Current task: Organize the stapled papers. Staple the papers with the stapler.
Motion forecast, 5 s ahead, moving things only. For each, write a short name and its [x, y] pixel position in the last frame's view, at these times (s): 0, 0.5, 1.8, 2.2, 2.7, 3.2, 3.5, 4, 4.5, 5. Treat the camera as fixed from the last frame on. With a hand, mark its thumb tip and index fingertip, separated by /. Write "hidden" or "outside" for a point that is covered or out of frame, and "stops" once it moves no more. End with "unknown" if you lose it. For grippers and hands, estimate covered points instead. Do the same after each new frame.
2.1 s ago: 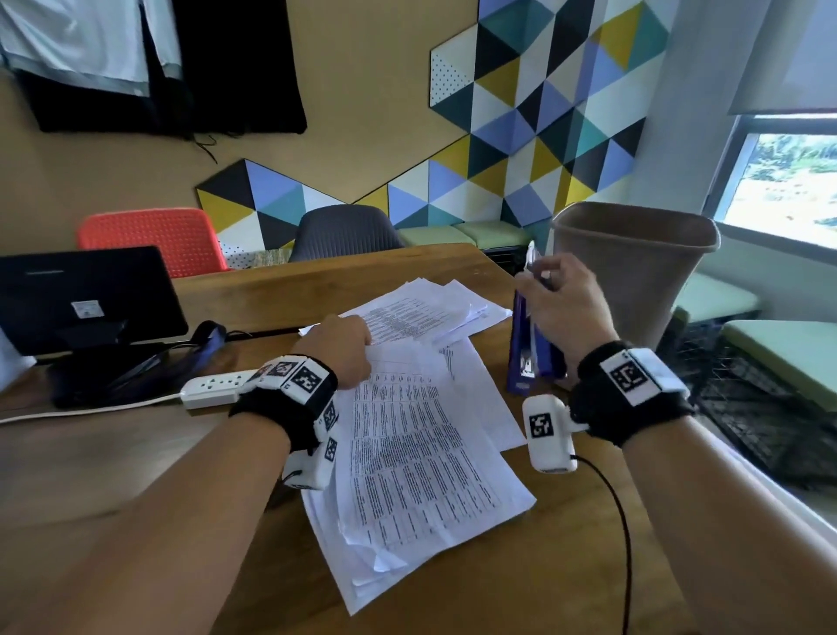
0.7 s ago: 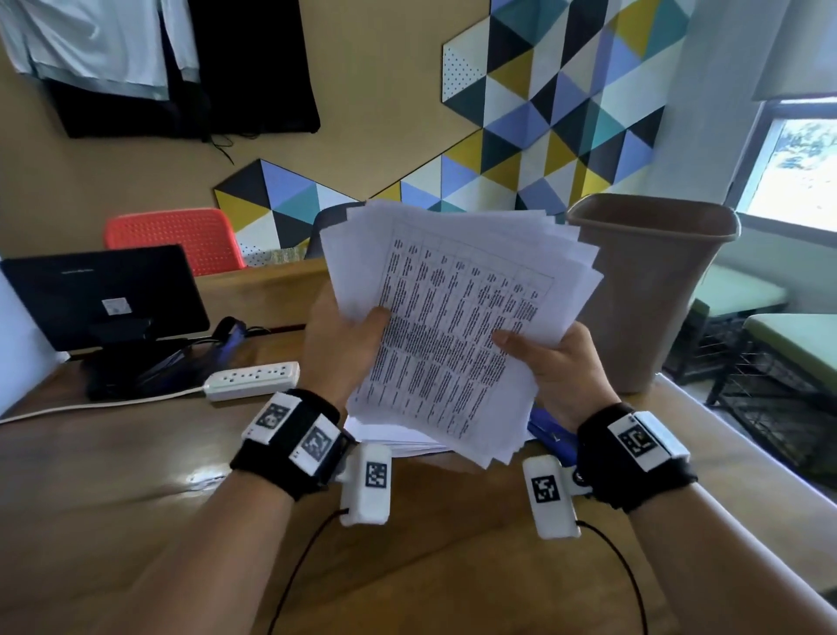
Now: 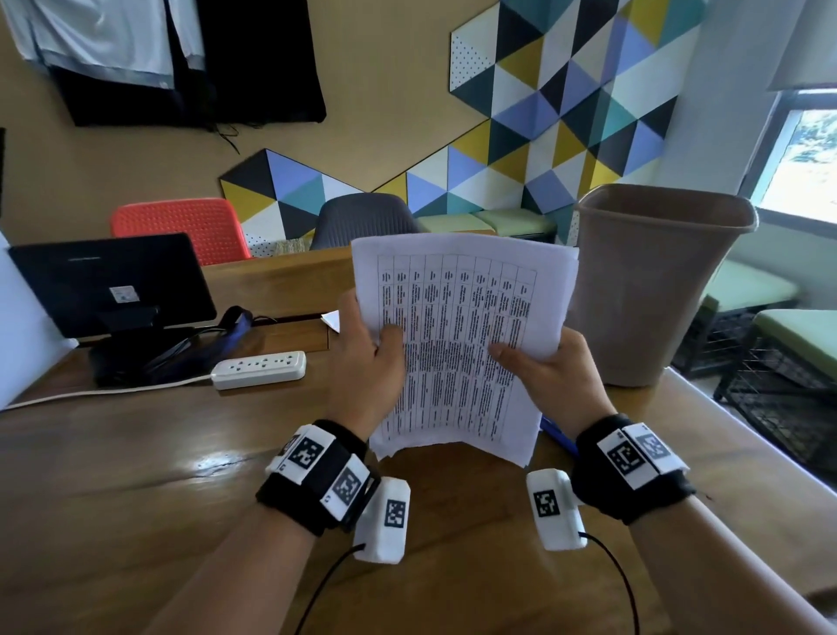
blue stapler: [557, 436] [557, 436] [557, 436] [557, 436] [557, 436] [557, 436] [557, 436] [557, 436] [560, 428] [460, 341]
set of printed papers: [458, 347] [488, 332] [468, 326] [467, 358] [468, 355] [471, 354] [470, 351] [468, 358] [430, 460] [484, 512]
left hand: [388, 321]/[379, 296] [402, 388]/[409, 368] [386, 279]/[386, 263] [386, 335]/[380, 319] [381, 280]/[354, 211] [383, 264]/[401, 237] [384, 261]/[397, 235] [378, 254]/[396, 230] [362, 371]/[385, 337] [403, 397]/[401, 382]
right hand: [494, 345]/[495, 327] [523, 335]/[525, 312] [505, 332]/[507, 309] [506, 356]/[505, 344] [507, 356]/[505, 344] [533, 284]/[531, 274] [540, 274]/[535, 267] [541, 274]/[530, 268] [552, 446]/[578, 431] [468, 319]/[470, 335]

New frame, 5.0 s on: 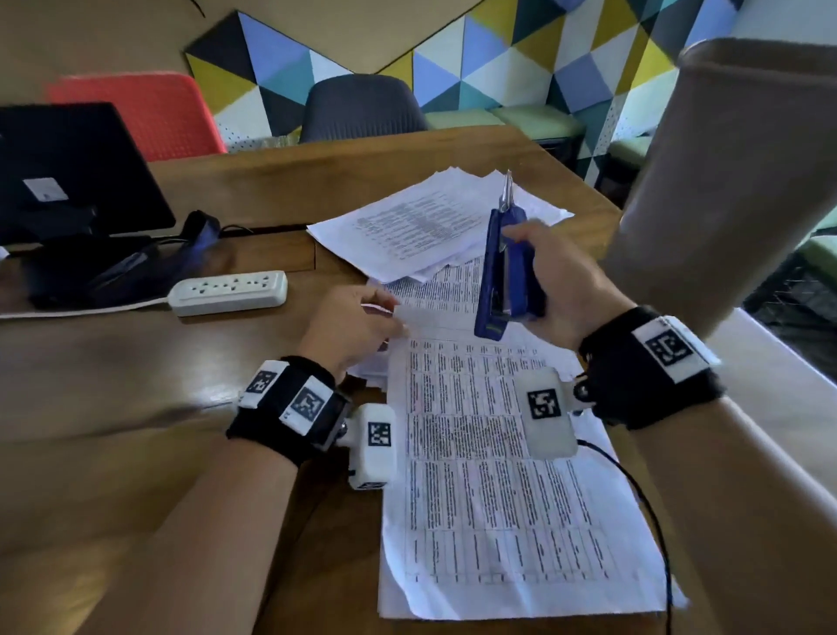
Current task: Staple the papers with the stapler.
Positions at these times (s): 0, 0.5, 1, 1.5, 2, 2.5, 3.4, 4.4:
blue stapler: [504, 268] [423, 259] [409, 253] [374, 230] [452, 235] [597, 322] [607, 322] [620, 343]
set of printed papers: [497, 465] [473, 432] [469, 432] [459, 444] [470, 446] [455, 397] [423, 213] [423, 213]
set of printed papers: [442, 291] [442, 291] [442, 291] [442, 291] [442, 291] [442, 291] [442, 291] [465, 420]
left hand: [405, 333]/[403, 315] [414, 335]/[405, 321] [411, 324]/[397, 314] [416, 313]/[403, 306] [399, 314]/[407, 305] [393, 253]/[394, 254] [410, 277]/[408, 284] [422, 375]/[380, 285]
right hand: [496, 235]/[497, 257] [427, 251]/[423, 249] [414, 238]/[412, 250] [399, 207]/[406, 245] [508, 174]/[485, 193] [582, 287]/[584, 299] [583, 294]/[584, 301] [581, 315]/[586, 321]

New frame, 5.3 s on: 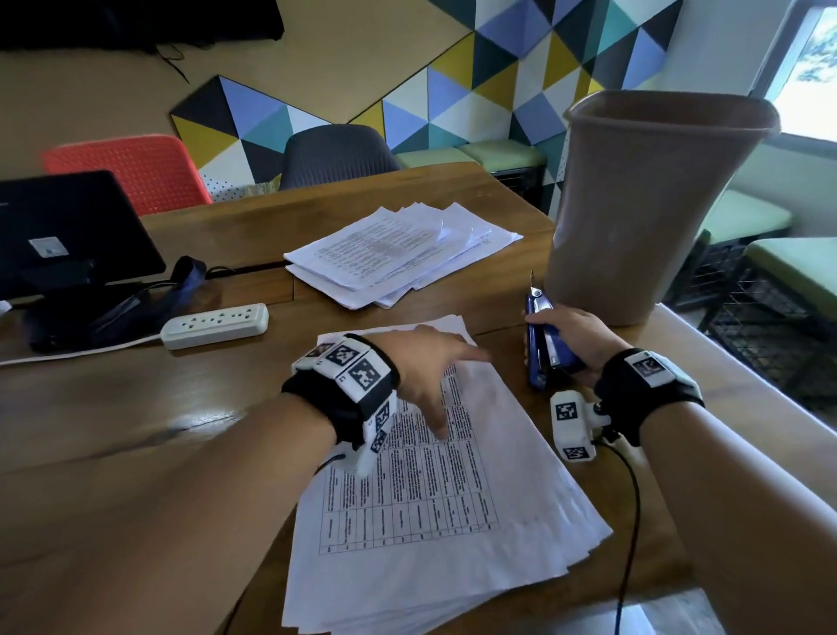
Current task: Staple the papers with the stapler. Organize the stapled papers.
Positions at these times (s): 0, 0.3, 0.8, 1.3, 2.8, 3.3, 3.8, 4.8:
blue stapler: [544, 340] [545, 341] [546, 341] [544, 342] [550, 341] [527, 314] [474, 321] [404, 366]
set of printed papers: [425, 478] [439, 481] [414, 474] [385, 449] [401, 396] [404, 398] [398, 402] [349, 328]
left hand: [442, 437]/[484, 351] [450, 450]/[511, 377] [400, 390]/[402, 370] [380, 357]/[321, 358] [374, 296]/[366, 284] [376, 305]/[375, 288] [375, 285]/[328, 280] [368, 310]/[373, 303]
right hand: [521, 318]/[529, 319] [519, 317]/[530, 318] [523, 317]/[527, 322] [524, 316]/[526, 321] [531, 312]/[535, 314] [503, 292]/[515, 286] [444, 295]/[453, 291] [379, 334]/[372, 313]

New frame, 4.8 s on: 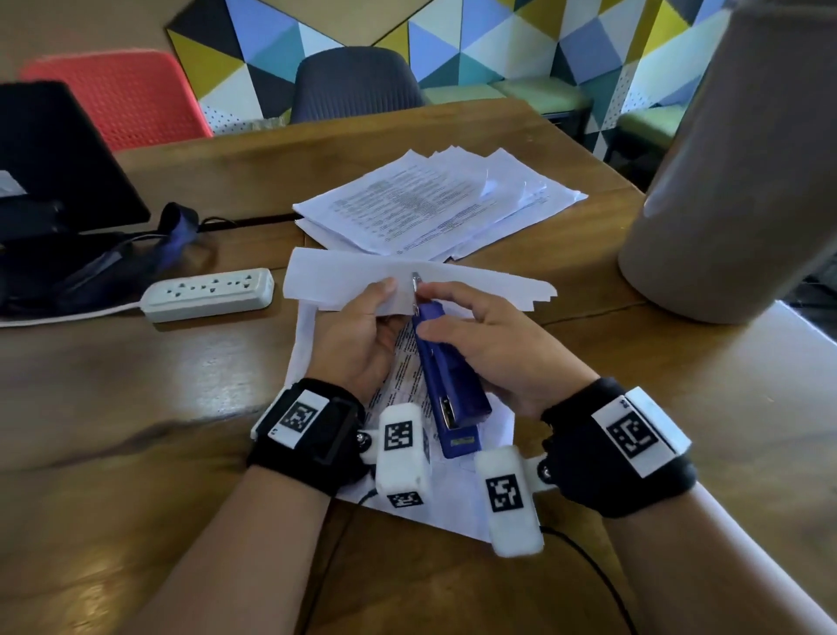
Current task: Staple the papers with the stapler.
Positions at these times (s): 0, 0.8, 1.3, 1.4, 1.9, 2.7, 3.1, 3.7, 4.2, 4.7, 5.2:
blue stapler: [447, 371] [431, 365] [432, 367] [433, 367] [433, 369] [443, 369] stops
left hand: [399, 288]/[407, 280] [393, 282]/[390, 277] [393, 283]/[405, 279] [395, 282]/[413, 281] [396, 285]/[409, 278] [395, 278]/[407, 267] [394, 278]/[405, 264] [392, 274]/[405, 262] [397, 276]/[403, 266] [392, 278]/[399, 265] [386, 272]/[382, 256]
right hand: [416, 327]/[407, 296] [406, 318]/[392, 288] [403, 316]/[392, 283] [405, 316]/[392, 283] [404, 317]/[387, 284] [408, 318]/[388, 283] [402, 315]/[380, 275] [413, 314]/[391, 278] [419, 315]/[397, 280] [405, 314]/[386, 274] [415, 310]/[389, 272]

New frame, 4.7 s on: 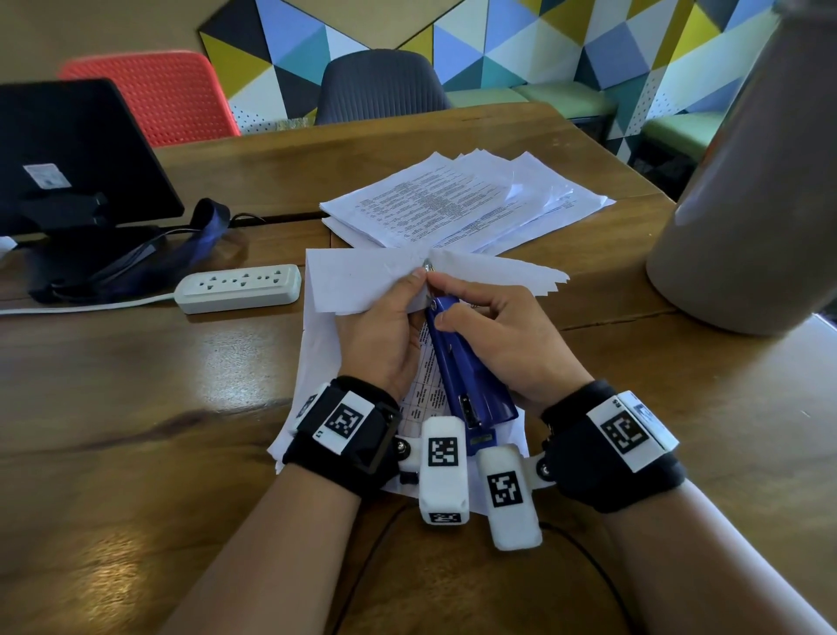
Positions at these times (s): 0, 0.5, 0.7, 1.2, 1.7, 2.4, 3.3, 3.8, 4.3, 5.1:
blue stapler: [467, 367] [466, 363] [464, 361] [454, 357] [456, 359] [462, 365] [472, 357] [470, 344] [457, 324] [543, 327]
set of printed papers: [421, 367] [420, 358] [421, 356] [417, 348] [415, 350] [419, 356] [422, 353] [422, 353] [412, 357] [420, 339]
left hand: [420, 276]/[427, 264] [414, 270]/[410, 254] [410, 265]/[399, 255] [402, 265]/[388, 262] [413, 269]/[401, 257] [415, 273]/[407, 253] [416, 259]/[409, 251] [413, 259]/[409, 250] [411, 264]/[395, 258] [387, 199]/[404, 196]
right hand: [434, 312]/[416, 272] [443, 308]/[418, 270] [447, 303]/[422, 274] [455, 300]/[426, 276] [448, 301]/[421, 277] [447, 299]/[422, 273] [452, 294]/[428, 286] [442, 301]/[430, 276] [435, 307]/[440, 301] [501, 266]/[506, 228]

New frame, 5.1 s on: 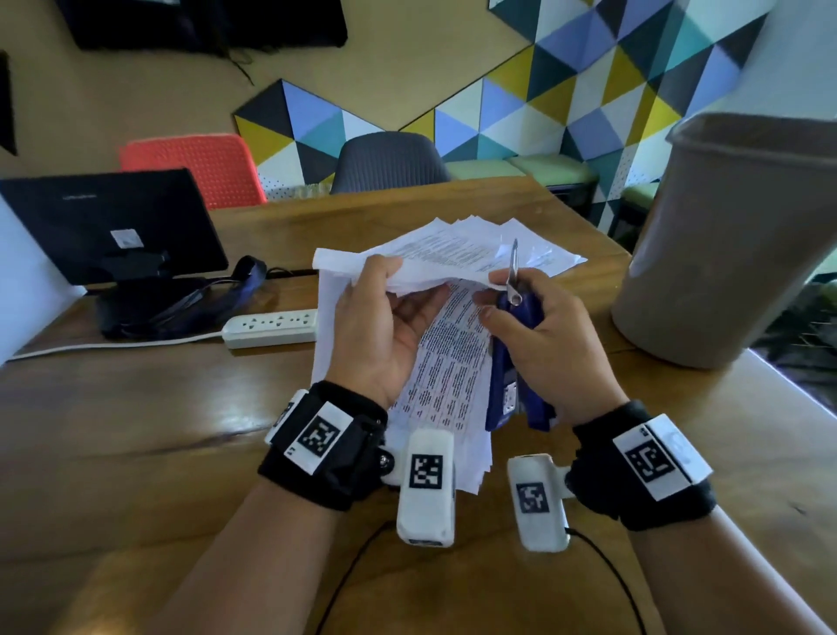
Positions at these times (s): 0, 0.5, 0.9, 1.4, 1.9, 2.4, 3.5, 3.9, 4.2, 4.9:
blue stapler: [515, 351] [603, 308] [542, 384] [519, 430] [516, 429] [503, 414] [491, 396] [499, 392] [523, 392] [692, 180]
set of printed papers: [425, 360] [438, 342] [483, 433] [483, 474] [494, 461] [499, 455] [494, 445] [489, 442] [480, 416] [518, 428]
left hand: [403, 260]/[414, 258] [432, 232]/[416, 200] [437, 327]/[412, 314] [439, 350]/[421, 318] [434, 321]/[424, 311] [445, 338]/[449, 318] [432, 324]/[446, 312] [434, 322]/[435, 305] [429, 316]/[441, 298] [449, 298]/[478, 292]
right hand: [484, 307]/[487, 281] [564, 229]/[546, 231] [514, 336]/[509, 306] [481, 407]/[475, 384] [487, 388]/[464, 374] [478, 380]/[457, 342] [463, 347]/[450, 308] [473, 345]/[459, 303] [498, 327]/[489, 278] [736, 125]/[725, 136]

